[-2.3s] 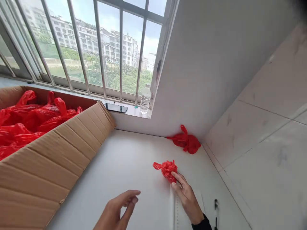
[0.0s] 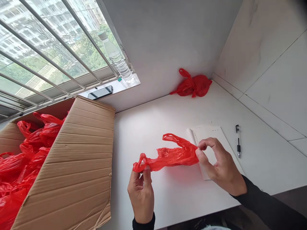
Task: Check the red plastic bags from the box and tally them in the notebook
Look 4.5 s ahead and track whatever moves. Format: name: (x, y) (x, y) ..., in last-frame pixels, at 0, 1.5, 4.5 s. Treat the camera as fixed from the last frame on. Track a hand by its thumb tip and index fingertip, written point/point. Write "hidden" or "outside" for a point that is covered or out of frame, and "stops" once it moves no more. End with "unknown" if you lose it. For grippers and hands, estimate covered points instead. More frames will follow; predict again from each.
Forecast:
red plastic bag: (172, 157) (168, 162) (179, 188)
left hand: (148, 167)/(148, 167) (143, 164)/(148, 164) (193, 200)/(183, 186)
right hand: (200, 151)/(199, 148) (172, 163)/(169, 164) unknown

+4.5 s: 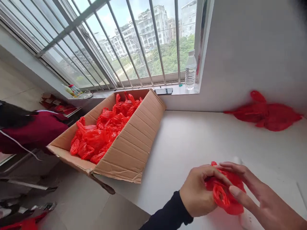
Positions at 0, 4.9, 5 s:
red plastic bag: (280, 117) (247, 126) (232, 138)

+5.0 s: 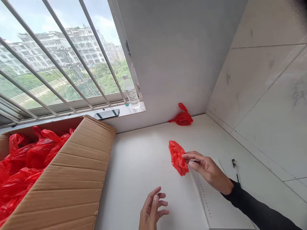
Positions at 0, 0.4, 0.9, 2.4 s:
red plastic bag: (178, 158) (161, 202) (183, 204) (179, 202)
left hand: (156, 195)/(161, 190) (165, 202)/(162, 191) (177, 214)/(173, 199) (146, 210)/(147, 207)
right hand: (190, 162)/(183, 157) (188, 189)/(184, 191) (191, 188)/(187, 186) (199, 181)/(198, 181)

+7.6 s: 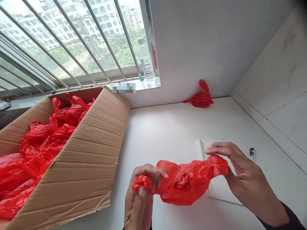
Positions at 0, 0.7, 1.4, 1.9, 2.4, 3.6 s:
red plastic bag: (185, 182) (188, 176) (181, 165) (189, 171) (176, 166) (200, 190)
left hand: (140, 183)/(155, 176) (145, 167)/(156, 179) (144, 160)/(151, 159) (165, 155)/(173, 154) (137, 153)/(142, 149) (199, 177)/(196, 184)
right hand: (217, 162)/(208, 155) (230, 153)/(217, 158) (213, 144)/(211, 139) (204, 149)/(204, 137) (216, 143)/(212, 138) (193, 188)/(172, 178)

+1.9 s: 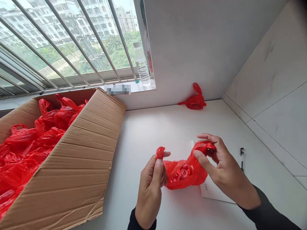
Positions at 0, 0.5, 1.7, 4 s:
red plastic bag: (184, 173) (172, 169) (194, 192) (173, 179)
left hand: (161, 158)/(168, 157) (132, 157)/(137, 153) (193, 179)/(191, 187) (165, 178)/(168, 168)
right hand: (198, 151)/(198, 139) (209, 145)/(206, 140) (187, 190)/(167, 181) (178, 179)/(176, 156)

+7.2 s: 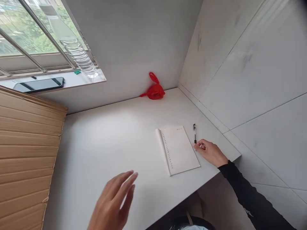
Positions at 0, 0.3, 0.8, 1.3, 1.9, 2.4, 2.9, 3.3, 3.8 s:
black and clear pen: (195, 136) (197, 136) (205, 158) (209, 130) (183, 147) stops
left hand: (140, 188)/(147, 174) (172, 175)/(173, 157) (171, 159)/(167, 145) (162, 154)/(160, 143) (161, 157)/(160, 142) unknown
right hand: (194, 144)/(199, 149) (195, 142)/(200, 146) (189, 152)/(189, 149) (193, 131)/(193, 133) (167, 153)/(165, 152) stops

